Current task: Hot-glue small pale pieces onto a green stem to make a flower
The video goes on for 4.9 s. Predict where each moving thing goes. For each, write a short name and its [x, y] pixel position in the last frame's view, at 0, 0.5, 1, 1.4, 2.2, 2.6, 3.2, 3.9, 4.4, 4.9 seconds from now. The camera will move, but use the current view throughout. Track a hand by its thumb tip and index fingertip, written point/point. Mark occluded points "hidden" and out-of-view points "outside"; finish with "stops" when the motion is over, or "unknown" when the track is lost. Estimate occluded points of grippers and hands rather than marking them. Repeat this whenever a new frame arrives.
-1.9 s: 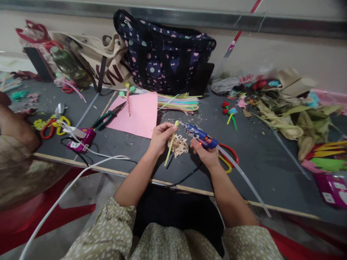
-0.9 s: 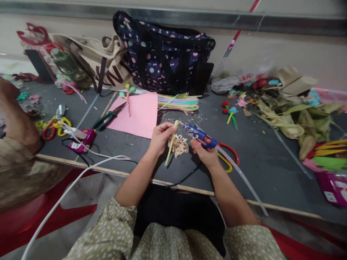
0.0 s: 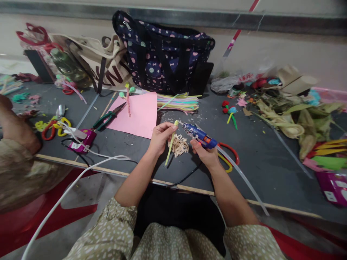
blue hot glue gun: [200, 135] [200, 135] [200, 135] [200, 135] [201, 133] [197, 131] [190, 134] [188, 134] [191, 131] [191, 132]
left hand: [177, 127]/[175, 129] [177, 126]/[175, 129] [177, 126]/[175, 129] [176, 126]/[175, 129] [174, 124]/[172, 127] [173, 124]/[171, 125] [172, 124]/[169, 124] stops
right hand: [190, 142]/[193, 144] [190, 142]/[194, 145] [190, 142]/[194, 146] [190, 143]/[193, 146] [192, 138]/[195, 145] [191, 137]/[192, 136] [186, 144]/[190, 139] [183, 143]/[185, 138] [184, 140]/[187, 137] [185, 138]/[187, 136]

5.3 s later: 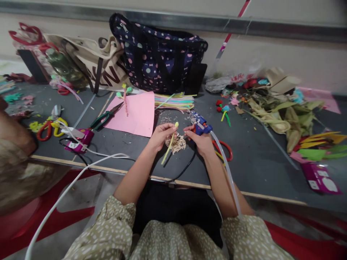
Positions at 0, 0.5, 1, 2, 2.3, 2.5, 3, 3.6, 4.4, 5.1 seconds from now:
green stem with yellow bud: [170, 144] [175, 146] [175, 145] [173, 148] [173, 148] [173, 148] [174, 148] [174, 148] [173, 145] [167, 137]
blue hot glue gun: [200, 124] [197, 125] [199, 125] [208, 124] [208, 125] [207, 125] [206, 125] [206, 125] [201, 126] [195, 129]
small pale petal piece: [185, 132] [183, 132] [182, 132] [189, 133] [188, 132] [188, 132] [187, 132] [187, 131] [185, 128] [172, 117]
left hand: [179, 128]/[176, 129] [181, 130]/[178, 131] [181, 131]/[178, 131] [185, 137]/[181, 139] [186, 138]/[182, 139] [186, 138]/[182, 139] [186, 137]/[183, 139] [186, 137]/[182, 138] [183, 133]/[181, 136] [173, 123]/[172, 126]
right hand: [187, 131]/[189, 129] [184, 132]/[185, 131] [185, 132]/[188, 131] [192, 129]/[197, 126] [191, 130]/[196, 127] [190, 130]/[195, 127] [189, 131]/[194, 129] [191, 129]/[195, 128] [186, 131]/[188, 129] [186, 134]/[183, 138]

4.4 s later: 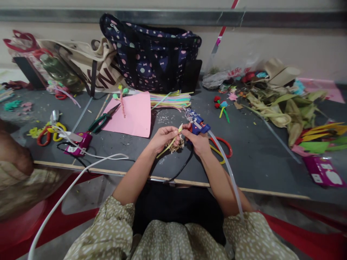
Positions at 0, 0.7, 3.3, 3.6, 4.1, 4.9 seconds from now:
green stem with yellow bud: [170, 144] [163, 137] stops
blue hot glue gun: [197, 123] [191, 128] hidden [188, 132] stops
small pale petal piece: [181, 126] [167, 116] stops
left hand: [179, 132]/[178, 135] [169, 122]/[168, 125] stops
right hand: [182, 130]/[185, 128] [183, 133]/[180, 137] unknown

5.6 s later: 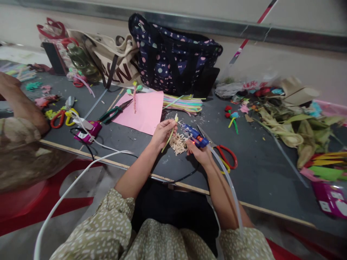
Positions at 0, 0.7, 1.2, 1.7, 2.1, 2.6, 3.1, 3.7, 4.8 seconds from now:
green stem with yellow bud: [170, 136] [168, 133] [167, 133] [172, 139] [175, 142] [177, 143] [176, 143] [177, 144] [173, 141]
blue hot glue gun: [196, 136] [192, 133] [191, 133] [207, 128] [213, 128] [211, 128] [209, 128] [209, 128] [211, 127]
small pale petal piece: [177, 115] [171, 112] [170, 112] [182, 121] [189, 129] [191, 132] hidden hidden hidden
left hand: [178, 123]/[175, 125] [173, 119]/[171, 122] [172, 119]/[171, 122] [182, 126]/[179, 129] [187, 134]/[184, 136] [188, 137]/[185, 139] [189, 138]/[185, 139] [189, 138]/[185, 139] [185, 130]/[181, 131]
right hand: [185, 141]/[188, 146] [187, 141]/[189, 139] [186, 142]/[188, 140] [194, 134]/[197, 132] [196, 133]/[200, 130] [196, 133]/[200, 129] [195, 134]/[198, 130] [194, 134]/[197, 131] [197, 131]/[199, 131]

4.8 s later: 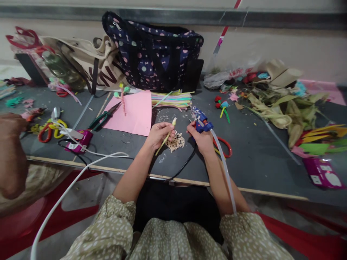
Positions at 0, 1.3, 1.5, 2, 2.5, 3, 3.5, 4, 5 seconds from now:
blue hot glue gun: [201, 121] [195, 125] [194, 125] [190, 129] stops
left hand: [175, 127]/[173, 128] [170, 122]/[168, 125] stops
right hand: [188, 126]/[190, 126] [183, 128]/[185, 130] [184, 129]/[184, 131] [179, 133]/[180, 135] [179, 133]/[180, 137] [179, 133]/[182, 138] [179, 134]/[181, 137] stops

